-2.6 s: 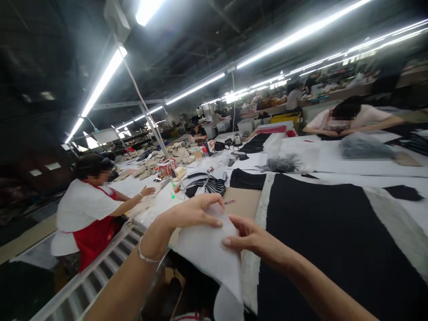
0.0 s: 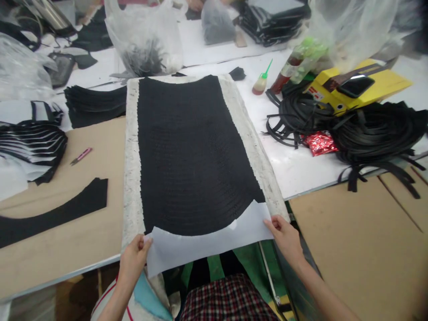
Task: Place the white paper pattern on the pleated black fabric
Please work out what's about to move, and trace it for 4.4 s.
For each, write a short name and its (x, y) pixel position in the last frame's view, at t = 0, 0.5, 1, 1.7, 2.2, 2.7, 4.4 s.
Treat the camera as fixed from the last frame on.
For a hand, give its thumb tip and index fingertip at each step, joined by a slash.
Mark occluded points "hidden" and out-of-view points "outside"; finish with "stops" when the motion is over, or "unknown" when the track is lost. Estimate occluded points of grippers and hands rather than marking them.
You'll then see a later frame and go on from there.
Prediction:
white curved paper pattern: (211, 244) (212, 244) (230, 279) (278, 283) (281, 277) (285, 273) (265, 282)
left hand: (151, 238)/(144, 248) (152, 239)/(144, 250) (137, 299)/(139, 290) (280, 305)/(260, 267) (266, 292)/(268, 291) (223, 288)/(224, 253) (230, 295)/(231, 297)
right hand: (266, 220)/(270, 226) (269, 224)/(270, 228) (293, 269)/(291, 277) (299, 276)/(293, 276) (315, 268)/(303, 269) (305, 271)/(309, 265) (312, 257)/(302, 245)

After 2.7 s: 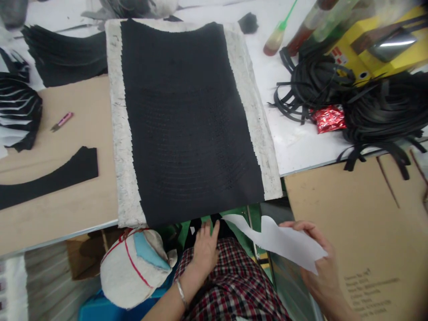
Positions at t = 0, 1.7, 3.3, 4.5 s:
white curved paper pattern: (274, 238) (255, 245) (217, 209) (205, 212)
left hand: (215, 249)/(218, 222) (221, 254)/(222, 256) (147, 209)/(142, 205) (176, 219)/(167, 208)
right hand: (294, 237)/(299, 232) (304, 225)/(294, 216) unknown

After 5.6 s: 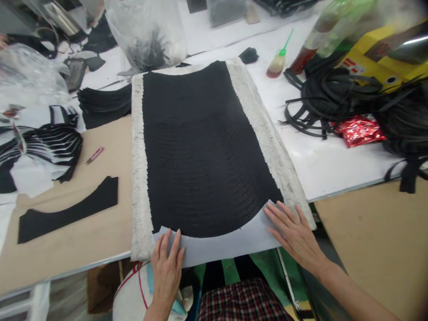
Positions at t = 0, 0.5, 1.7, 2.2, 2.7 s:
left hand: (180, 249)/(179, 233) (180, 248)/(179, 232) (176, 246)/(171, 233) (197, 249)/(202, 238) (180, 254)/(173, 238)

